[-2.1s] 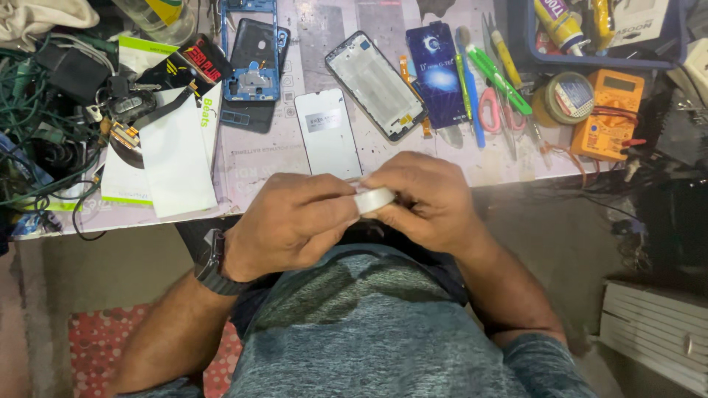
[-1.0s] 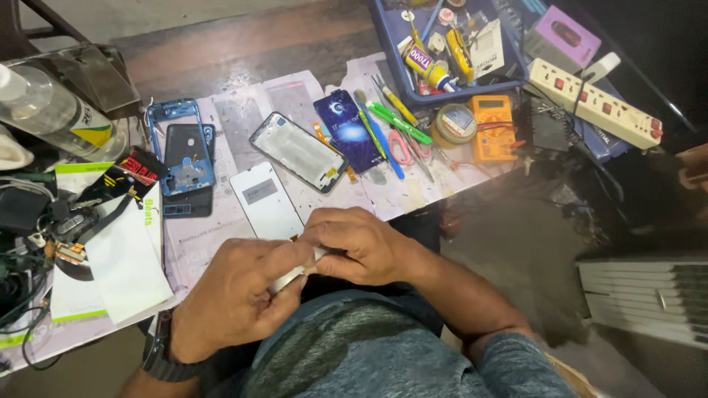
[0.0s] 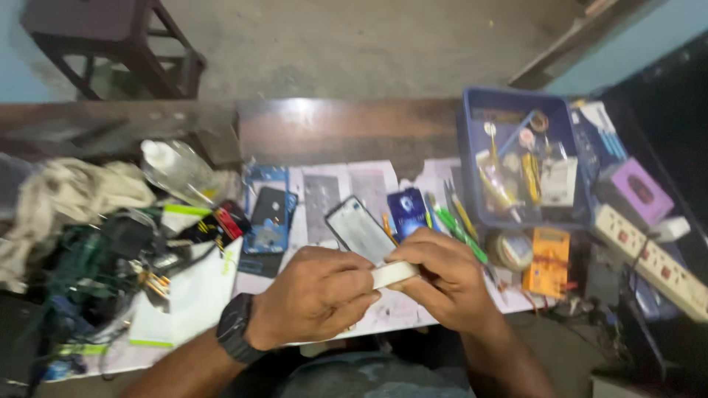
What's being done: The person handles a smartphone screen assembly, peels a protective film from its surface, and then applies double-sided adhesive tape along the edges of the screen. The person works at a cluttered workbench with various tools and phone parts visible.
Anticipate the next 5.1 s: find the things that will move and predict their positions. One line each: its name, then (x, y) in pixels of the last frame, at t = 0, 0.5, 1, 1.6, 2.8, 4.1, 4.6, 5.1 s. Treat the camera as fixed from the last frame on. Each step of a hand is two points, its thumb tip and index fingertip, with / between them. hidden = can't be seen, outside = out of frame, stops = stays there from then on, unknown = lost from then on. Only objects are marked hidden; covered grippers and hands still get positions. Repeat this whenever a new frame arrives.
roll of clear tape: (393, 274) (379, 276) (379, 311) (379, 314) (377, 333) (377, 325) (370, 331) (372, 331)
left hand: (374, 297)/(361, 288) (376, 299)/(361, 292) (375, 349)/(356, 339) (386, 343)/(372, 333) (362, 352)/(369, 344) (364, 348)/(364, 338) (369, 353)/(364, 338) (371, 352)/(355, 347)
right hand: (393, 280)/(394, 258) (406, 280)/(393, 261) (413, 301)/(391, 281) (401, 309)/(387, 287) (371, 340)/(369, 317) (380, 324)/(372, 301) (380, 327)/(373, 306) (381, 330)/(372, 309)

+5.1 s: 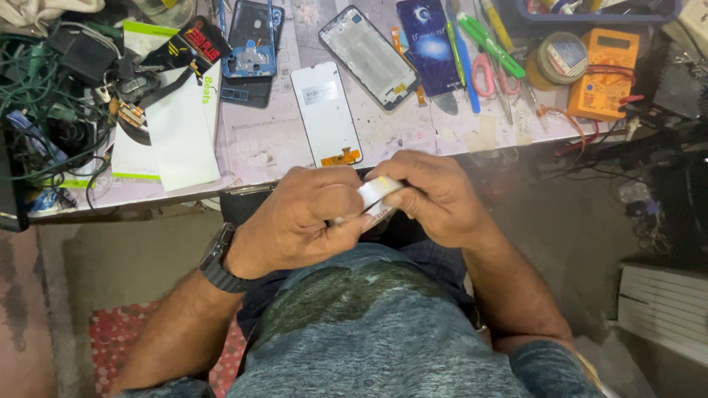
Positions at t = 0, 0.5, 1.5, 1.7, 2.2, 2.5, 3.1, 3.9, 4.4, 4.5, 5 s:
roll of clear tape: (374, 199) (370, 204) (370, 167) (372, 162) (371, 166) (368, 176) (363, 171) (327, 187) (350, 171) (357, 173) (327, 155)
left hand: (371, 221)/(353, 215) (365, 230)/(359, 218) (346, 188)/(338, 172) (342, 180)/(335, 169) (338, 182)/(333, 174) (333, 175)/(326, 177) (323, 164)/(321, 173) (288, 186)/(290, 192) (306, 187)/(309, 192) (315, 182)/(318, 186) (279, 163)/(288, 167)
right hand: (384, 198)/(374, 176) (383, 201)/(369, 185) (372, 195)/(385, 164) (368, 191)/(380, 165) (364, 198)/(375, 172) (371, 204)/(379, 171) (374, 191)/(381, 157) (339, 218)/(349, 185) (366, 203)/(373, 171) (375, 205)/(383, 170) (520, 92)/(527, 80)

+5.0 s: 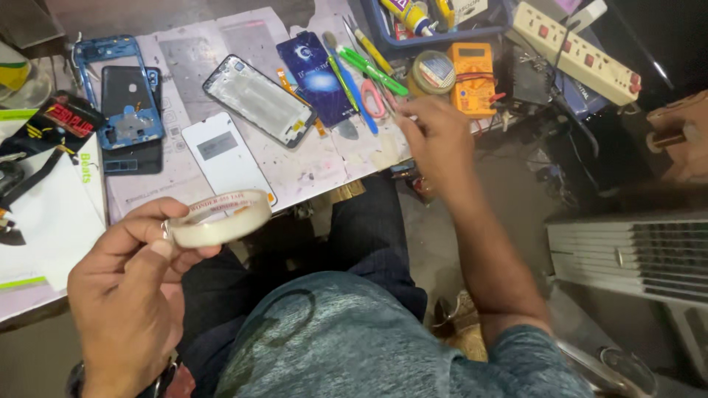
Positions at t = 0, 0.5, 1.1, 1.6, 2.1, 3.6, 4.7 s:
roll of clear tape: (219, 218) (225, 193) (193, 149) (152, 145) (156, 156) (161, 171) (141, 178)
pink-handled scissors: (382, 102) (368, 77) (354, 51) (383, 35) (377, 109) (359, 109) (342, 115)
left hand: (163, 240)/(174, 242) (174, 201)/(186, 211) (137, 155)/(152, 161) (88, 166)/(99, 172) (102, 181)/(109, 181) (104, 192)/(110, 192) (96, 204)/(98, 205)
right hand: (395, 118)/(397, 107) (359, 87)/(371, 95) (411, 47)/(407, 66) (468, 42)/(442, 44) (422, 113)/(410, 98) (359, 143)/(372, 139) (223, 250)/(220, 197)

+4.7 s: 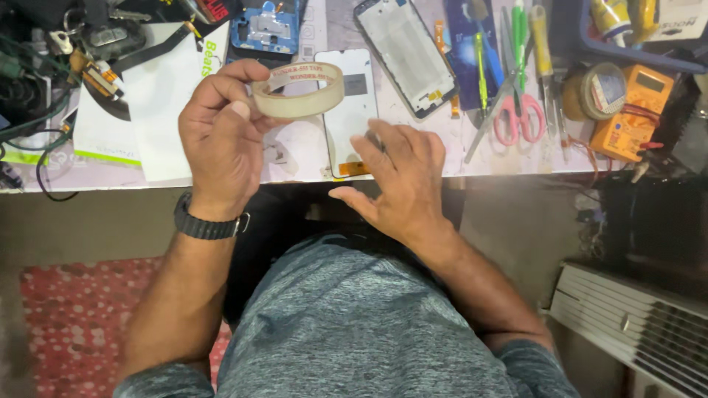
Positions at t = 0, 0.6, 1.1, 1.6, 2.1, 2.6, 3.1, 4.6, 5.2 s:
roll of clear tape: (298, 90) (289, 83) (280, 80) (280, 82) (280, 83) (275, 83) (276, 86) (295, 102) (319, 128)
white phone screen with orange flex cable: (350, 115) (364, 102) (343, 121) (334, 125) (333, 125) (334, 126) (332, 125) (339, 131) (328, 105)
left hand: (247, 100)/(250, 102) (237, 102)/(241, 102) (230, 100)/(234, 100) (229, 101)/(236, 102) (229, 102)/(237, 104) (224, 92)/(233, 99) (224, 94)/(233, 97) (245, 101)/(252, 108) (272, 116)/(276, 127)
right hand: (336, 191)/(361, 138) (370, 165)/(378, 110) (376, 174)/(362, 121) (355, 174)/(343, 156) (356, 163)/(357, 149) (358, 161)/(359, 145) (363, 159)/(365, 146) (350, 151)/(367, 119) (349, 146)/(354, 121)

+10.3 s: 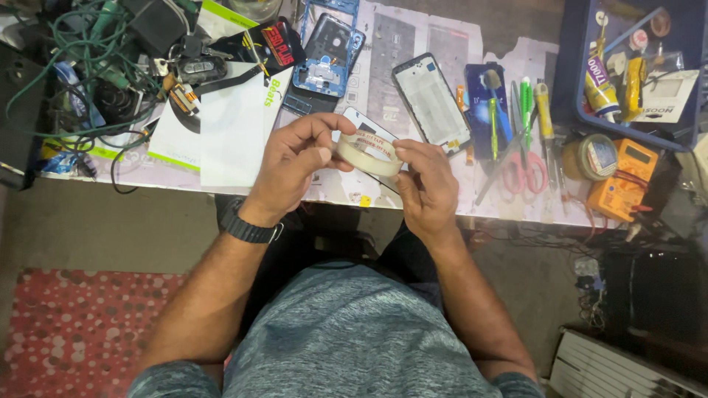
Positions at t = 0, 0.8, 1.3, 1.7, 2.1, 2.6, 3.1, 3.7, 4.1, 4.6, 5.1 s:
roll of clear tape: (368, 155) (370, 156) (371, 157) (369, 158) (370, 156) (418, 153) (457, 205) (468, 212) (467, 219) (462, 230) (483, 227)
white phone screen with orange flex cable: (378, 139) (378, 139) (378, 139) (378, 139) (378, 139) (378, 139) (398, 159) (400, 159) (392, 162) (410, 147) (401, 165)
left hand: (331, 148)/(334, 149) (332, 148)/(343, 129) (334, 152)/(341, 151) (333, 148)/(337, 152) (330, 147)/(337, 148) (334, 146)/(336, 117) (354, 132)/(374, 118) (354, 137)/(366, 123) (341, 148)/(368, 123) (377, 147)/(373, 136) (371, 160)/(383, 144)
right hand: (393, 171)/(400, 151) (394, 171)/(400, 152) (393, 172)/(400, 152) (392, 173)/(398, 154) (395, 172)/(400, 153) (443, 170)/(450, 148) (485, 219)/(482, 192) (497, 225)/(493, 196) (495, 224)/(487, 194) (501, 233)/(495, 203) (492, 245)/(466, 222)

